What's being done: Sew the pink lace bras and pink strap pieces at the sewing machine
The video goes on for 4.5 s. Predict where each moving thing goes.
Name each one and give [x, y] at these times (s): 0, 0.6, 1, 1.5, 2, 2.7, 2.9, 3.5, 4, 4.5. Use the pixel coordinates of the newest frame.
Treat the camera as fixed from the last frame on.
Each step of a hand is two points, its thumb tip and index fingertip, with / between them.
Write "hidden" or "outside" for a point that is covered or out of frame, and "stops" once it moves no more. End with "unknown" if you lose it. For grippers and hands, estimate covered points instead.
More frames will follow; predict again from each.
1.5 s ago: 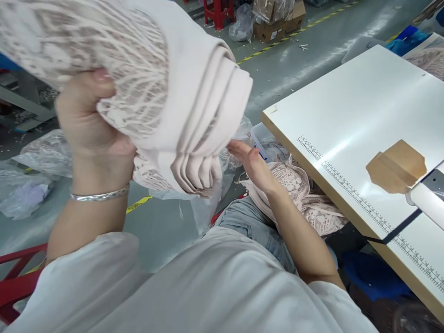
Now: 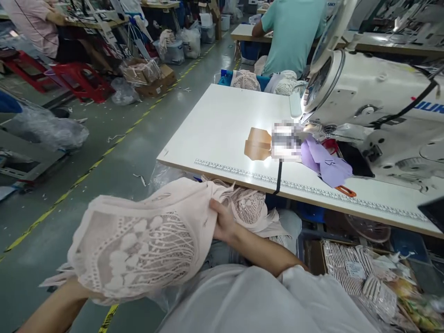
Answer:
stack of pink lace bras: [142, 242] [250, 213] [234, 211] [228, 217] [229, 217] [223, 214] [227, 216] [223, 220] [225, 221] [222, 225]
right hand: [210, 203]/[187, 203] [303, 228]/[302, 226] [284, 224]/[283, 220] [239, 229]/[242, 210] [240, 233]/[242, 222] [229, 218]/[231, 192] [234, 216]/[241, 201] [227, 217]/[228, 192] [234, 202]/[236, 194] [230, 210]/[235, 205]

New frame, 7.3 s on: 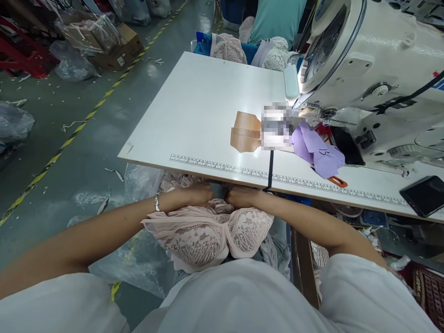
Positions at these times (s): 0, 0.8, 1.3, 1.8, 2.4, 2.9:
stack of pink lace bras: [219, 234] [213, 232] [218, 225] [217, 228] [210, 233] [202, 230]
right hand: [233, 204]/[231, 205] [218, 211]/[225, 204] [217, 194]/[215, 193] [226, 228]/[233, 213] [212, 216]/[219, 221] [210, 205]/[218, 206]

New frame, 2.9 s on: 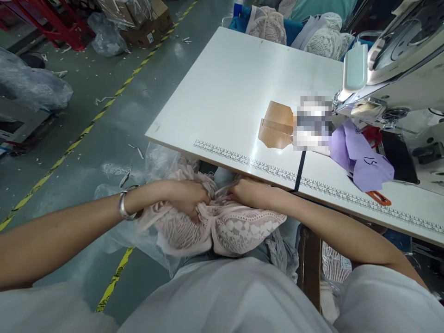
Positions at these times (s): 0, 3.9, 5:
stack of pink lace bras: [215, 220] [244, 205] [215, 206]
red fabric tie strip: hidden outside [216, 213]
left hand: [197, 227]/[202, 213] [257, 214]/[273, 203] [229, 190]/[227, 187]
right hand: [227, 198]/[234, 200] [421, 191]/[397, 194] [218, 238]/[221, 244]

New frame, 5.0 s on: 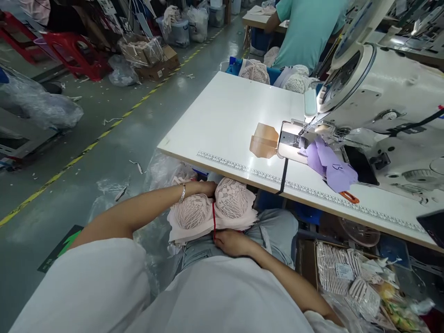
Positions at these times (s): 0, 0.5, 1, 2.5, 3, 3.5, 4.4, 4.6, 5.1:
stack of pink lace bras: [213, 211] [212, 209] [219, 210] [213, 203] [209, 208] [209, 203] [211, 207] stops
red fabric tie strip: [214, 218] [206, 216] [219, 223] [213, 214] [213, 221] [206, 206] [213, 213] [212, 215] [212, 218]
left hand: [226, 196]/[224, 194] [210, 193]/[206, 200] [218, 201]/[217, 208] [204, 203]/[207, 208] [195, 214]/[201, 221] [192, 187]/[196, 193] [203, 203]/[211, 206] [203, 205]/[209, 207] [204, 207]/[203, 212]
right hand: [215, 242]/[218, 249] [216, 241]/[212, 241] [219, 246]/[217, 248] [213, 217]/[216, 210] [222, 228]/[225, 219] [208, 210]/[217, 197] [213, 218]/[218, 204] [213, 215]/[218, 198] [213, 214]/[220, 201]

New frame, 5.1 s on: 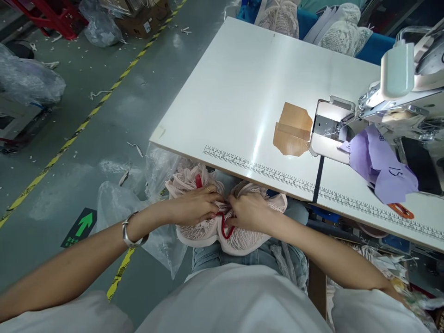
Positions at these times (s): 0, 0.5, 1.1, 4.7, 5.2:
red fabric tie strip: [223, 224] [225, 229] [229, 212] hidden [230, 207]
left hand: [213, 212]/[212, 217] [213, 218]/[214, 222] [211, 198]/[210, 206] unknown
right hand: [225, 221]/[231, 203] [227, 231]/[233, 214] [234, 209]/[239, 196] [229, 211]/[224, 209] [225, 191]/[227, 199]

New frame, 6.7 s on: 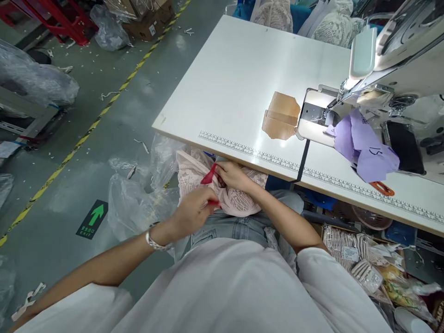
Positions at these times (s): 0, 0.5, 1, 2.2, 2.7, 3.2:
red fabric tie strip: [211, 182] [222, 197] [216, 191] [217, 191] [225, 200] [227, 190]
left hand: [216, 200]/[215, 206] [224, 171]/[219, 175] [232, 173]/[216, 178] [182, 141]/[175, 150] [203, 189]/[205, 194] [220, 183]/[215, 192]
right hand: [215, 165]/[218, 175] [234, 216]/[223, 223] [215, 214]/[216, 219] [269, 231]/[265, 243] [260, 210]/[257, 220] [234, 196]/[226, 190]

